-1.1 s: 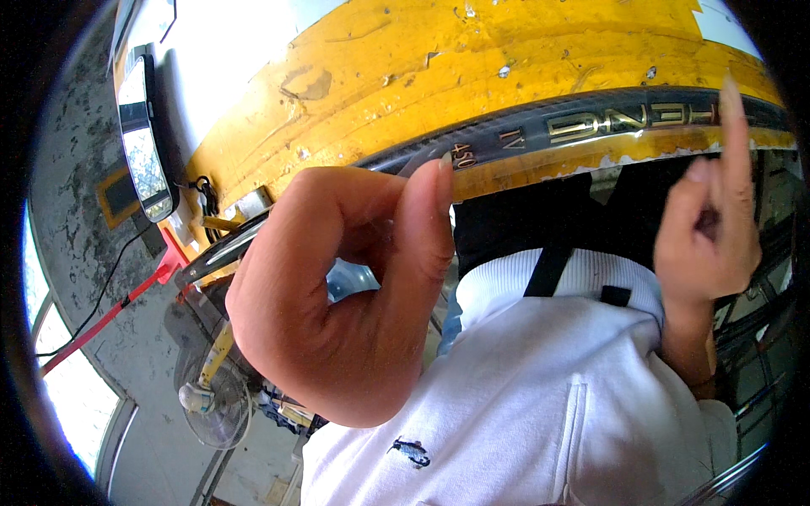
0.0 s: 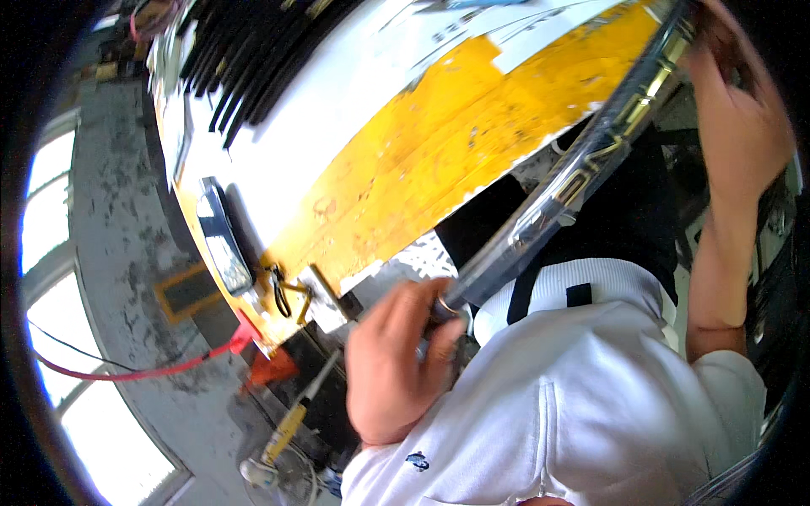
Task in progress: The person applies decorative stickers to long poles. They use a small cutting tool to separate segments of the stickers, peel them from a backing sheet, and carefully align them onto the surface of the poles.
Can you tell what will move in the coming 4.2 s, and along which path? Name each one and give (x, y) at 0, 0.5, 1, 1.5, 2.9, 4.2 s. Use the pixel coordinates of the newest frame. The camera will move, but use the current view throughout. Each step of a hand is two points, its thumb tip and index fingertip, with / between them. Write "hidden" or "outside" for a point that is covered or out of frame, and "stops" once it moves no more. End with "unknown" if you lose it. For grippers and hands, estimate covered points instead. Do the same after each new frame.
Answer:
black pole with gold lettering: (639, 99) (699, 117) (700, 133) (684, 151) (692, 163) (759, 154)
left hand: (459, 320)/(438, 285) (551, 383)/(533, 361) (578, 370)/(559, 346) (578, 360)/(563, 339) (580, 368)/(560, 347) (557, 368)/(544, 358)
right hand: (680, 31)/outside (713, 57)/(723, 36) (634, 351)/(637, 312) (618, 323)/(642, 291) (640, 286)/(660, 266) unknown

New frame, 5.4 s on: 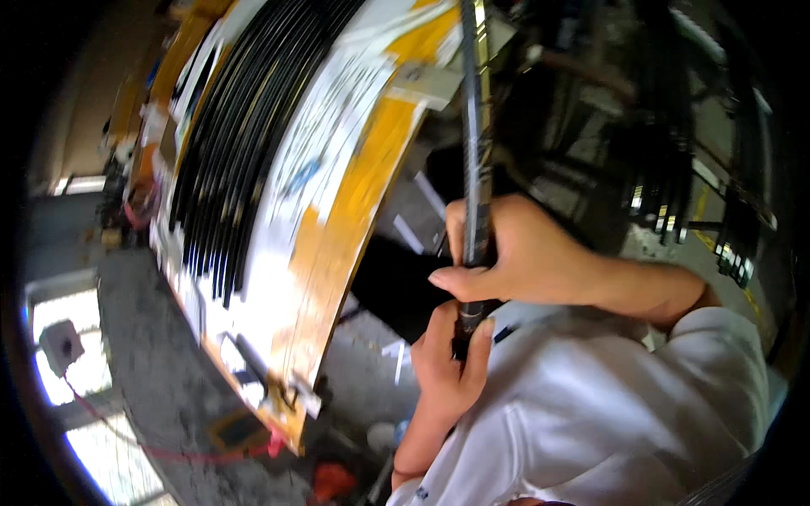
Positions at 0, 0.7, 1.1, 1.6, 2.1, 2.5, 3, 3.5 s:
black pole with gold lettering: (477, 114) (665, 93) (664, 86) hidden hidden hidden hidden hidden
black pole with gold lettering: hidden hidden hidden hidden (265, 146) (302, 220) (334, 237) (346, 230)
left hand: (487, 323)/(469, 308) (477, 300)/(468, 278) (433, 277)/(424, 263) (247, 214)/(233, 208) (252, 208)/(237, 205) (275, 327)/(253, 316) (309, 362)/(291, 355) (306, 375)/(295, 364)
right hand: (438, 273)/(476, 254) (652, 85)/(666, 77) (660, 82)/(671, 78) outside (343, 29)/(314, 18) (396, 43)/(367, 38) (364, 100)/(361, 92) (356, 103)/(352, 90)

